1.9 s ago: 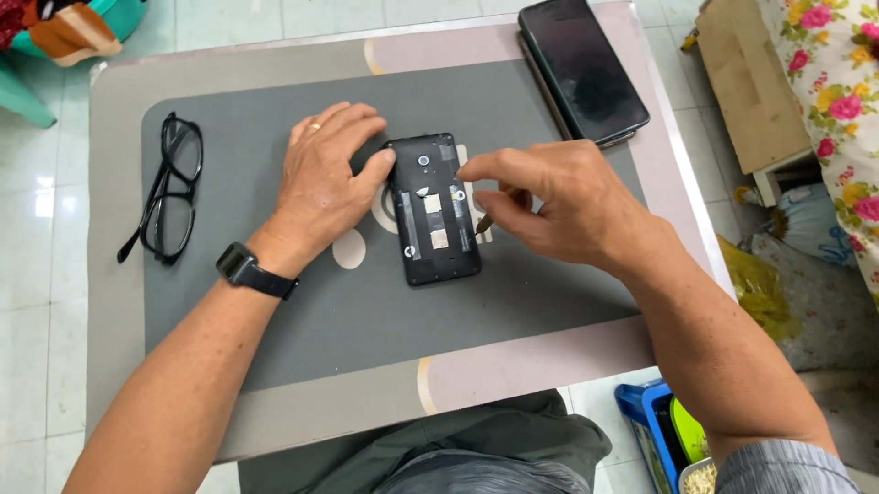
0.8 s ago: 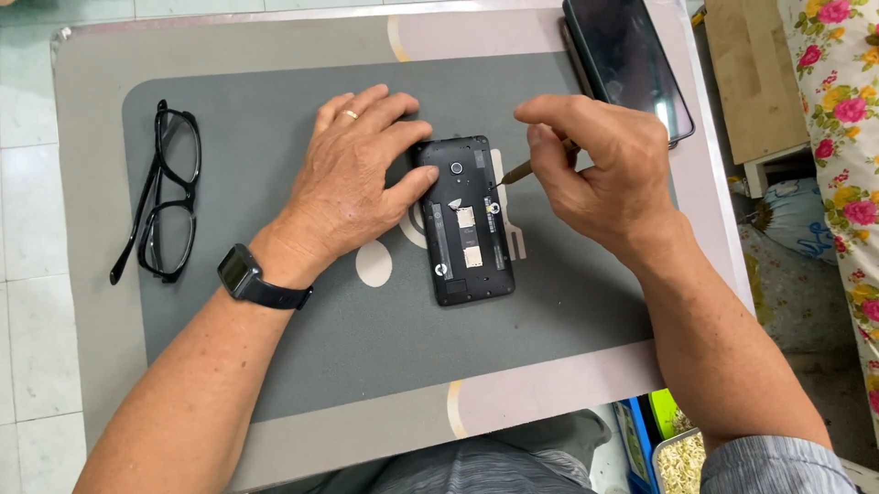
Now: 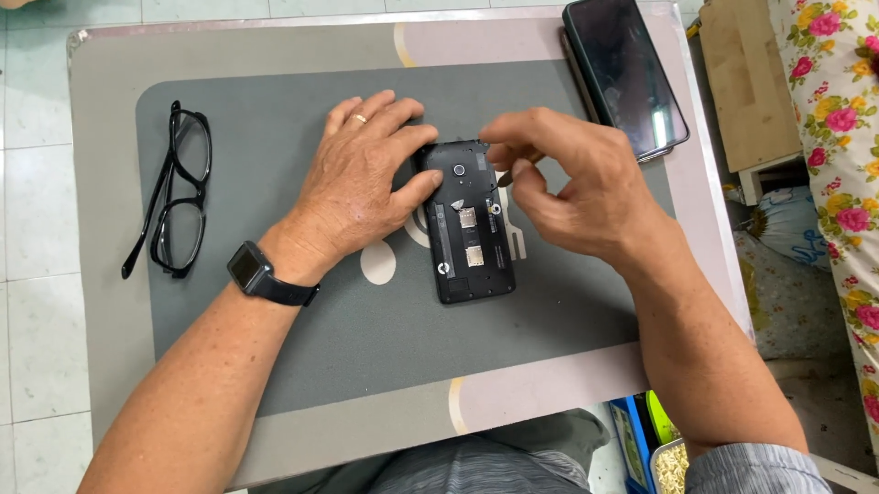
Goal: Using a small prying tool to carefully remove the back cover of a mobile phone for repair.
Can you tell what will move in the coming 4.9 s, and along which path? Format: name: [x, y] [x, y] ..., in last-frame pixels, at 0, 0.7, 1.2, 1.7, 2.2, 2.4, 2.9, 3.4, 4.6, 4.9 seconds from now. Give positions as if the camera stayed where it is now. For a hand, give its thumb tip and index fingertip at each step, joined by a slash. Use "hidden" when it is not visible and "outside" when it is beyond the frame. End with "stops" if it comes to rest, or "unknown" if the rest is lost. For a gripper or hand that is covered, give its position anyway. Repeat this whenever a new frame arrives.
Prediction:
small brass-colored screwdriver: [525, 163] [530, 150] [528, 159] [536, 158] [537, 159] [534, 160] [528, 162] [535, 160] [538, 158] [544, 161]
right hand: [529, 156]/[487, 138] [509, 130]/[499, 102] [544, 159]/[490, 124] [523, 143]/[510, 115] [520, 139]/[519, 112] [540, 153]/[506, 115] [523, 158]/[491, 123] [519, 143]/[504, 115] [524, 145]/[514, 112] [518, 139]/[558, 157]

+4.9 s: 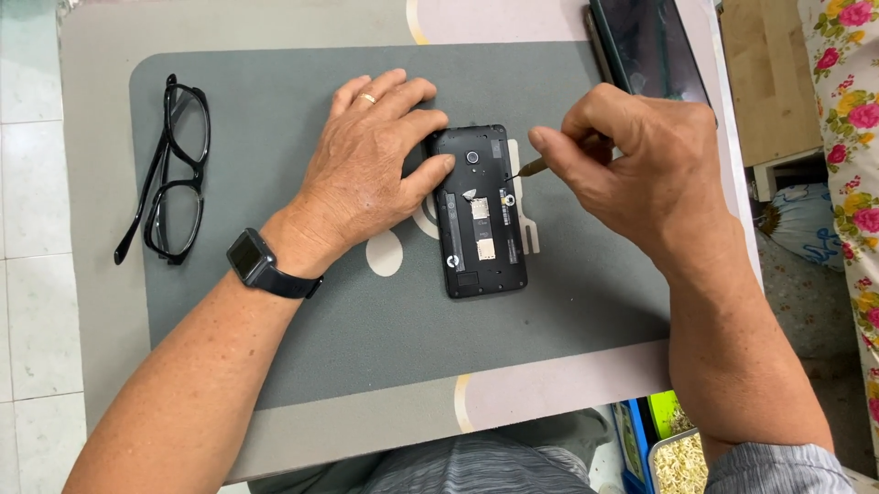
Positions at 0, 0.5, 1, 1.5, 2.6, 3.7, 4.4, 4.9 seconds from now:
small brass-colored screwdriver: [566, 151] [557, 151] [556, 152] [560, 153] [551, 158] [557, 151] [552, 147] [541, 138]
left hand: [448, 157]/[441, 131] [449, 157]/[442, 130] [449, 157]/[442, 130] [450, 157]/[442, 129] [440, 148]/[443, 134] [439, 149]/[443, 132] [440, 147]/[444, 131] [553, 107]/[571, 27]
right hand: [538, 126]/[582, 147] [532, 141]/[524, 97] [549, 127]/[525, 111] [533, 132]/[535, 102] [570, 162]/[507, 128] [561, 142]/[524, 100] [532, 131]/[540, 56] [511, 140]/[506, 95]

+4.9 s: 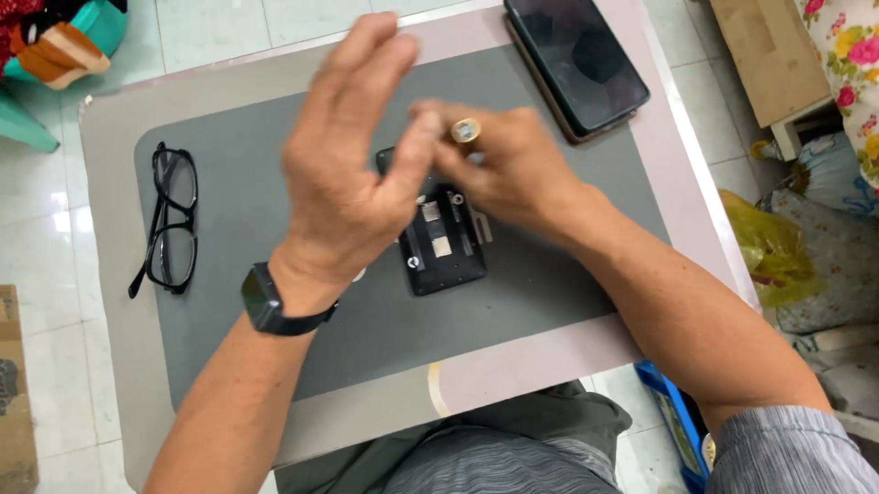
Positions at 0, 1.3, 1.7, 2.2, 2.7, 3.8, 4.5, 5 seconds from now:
small brass-colored screwdriver: [459, 140] [449, 150] [446, 140] [422, 114] [421, 98] [413, 108] [411, 107] [419, 113]
left hand: [429, 113]/[415, 48] [447, 140]/[459, 119] [459, 141]/[467, 111] [427, 98]/[431, 69] [424, 86]/[427, 55] [415, 96]/[422, 70] [423, 103]/[427, 62] [416, 119]/[439, 72]
right hand: [431, 146]/[419, 109] [456, 172]/[475, 174] [485, 101]/[456, 98] [473, 121]/[448, 119] [453, 131]/[447, 128] [462, 116]/[450, 119] stops

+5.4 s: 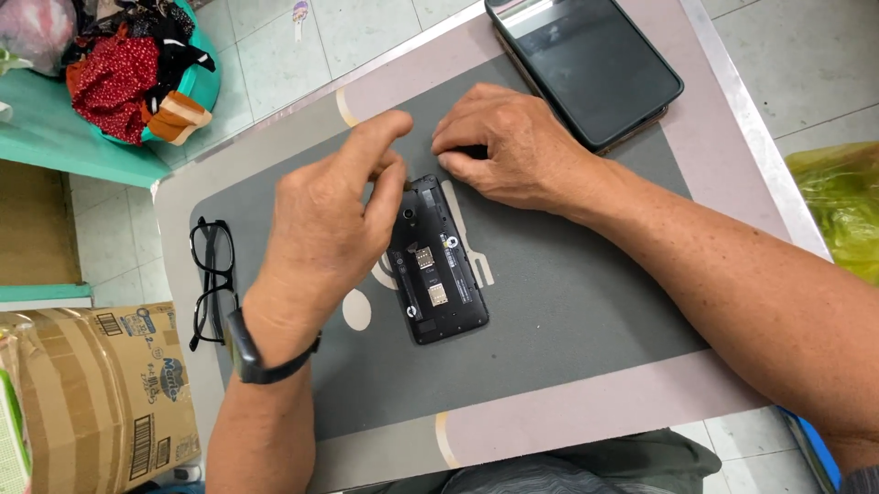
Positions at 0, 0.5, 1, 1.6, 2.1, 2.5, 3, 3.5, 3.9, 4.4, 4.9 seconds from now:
left hand: [389, 166]/[398, 122] [372, 155]/[384, 125] [384, 174]/[403, 121] [382, 172]/[402, 120] [372, 168]/[394, 133] [384, 150]/[384, 123] [380, 151]/[382, 123] [379, 159]/[387, 118] [391, 160]/[386, 117] [385, 143]/[382, 119] [385, 142]/[386, 124]

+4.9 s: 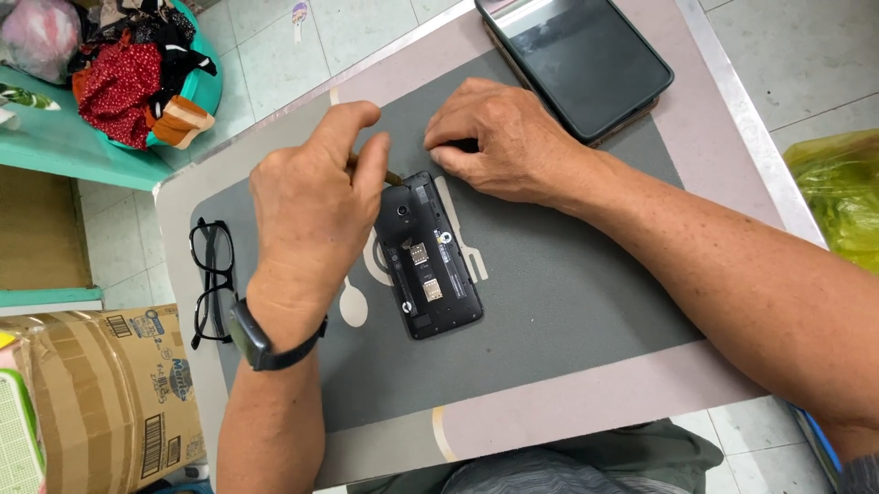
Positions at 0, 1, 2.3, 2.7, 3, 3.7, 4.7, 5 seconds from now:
small brass-colored screwdriver: [369, 167] [370, 166] [382, 156] [385, 152] [384, 148] [397, 152] [384, 149] [385, 151]
left hand: [375, 137]/[375, 119] [369, 159]/[388, 116] [388, 147]/[391, 108] [393, 138]/[391, 104] [391, 129]/[389, 100] [400, 149]/[404, 115] [389, 140]/[392, 87] [397, 124]/[388, 94]

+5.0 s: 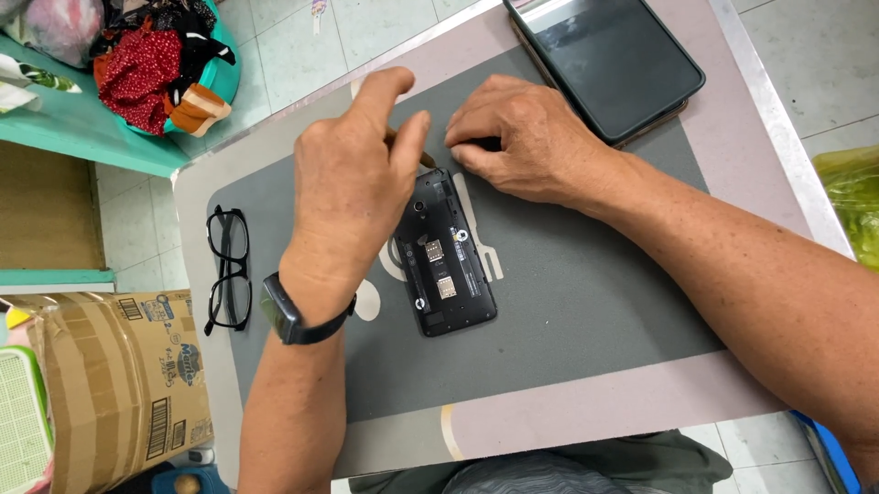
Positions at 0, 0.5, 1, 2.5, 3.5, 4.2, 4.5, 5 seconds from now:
left hand: [419, 119]/[411, 88] [414, 122]/[406, 85] [404, 124]/[412, 88] [403, 143]/[433, 112] [428, 153]/[444, 95] [420, 141]/[430, 87] [428, 126]/[420, 97] [415, 123]/[419, 95]
right hand: [463, 143]/[451, 152] [462, 144]/[452, 149] [483, 161]/[508, 177] [484, 148]/[452, 159] stops

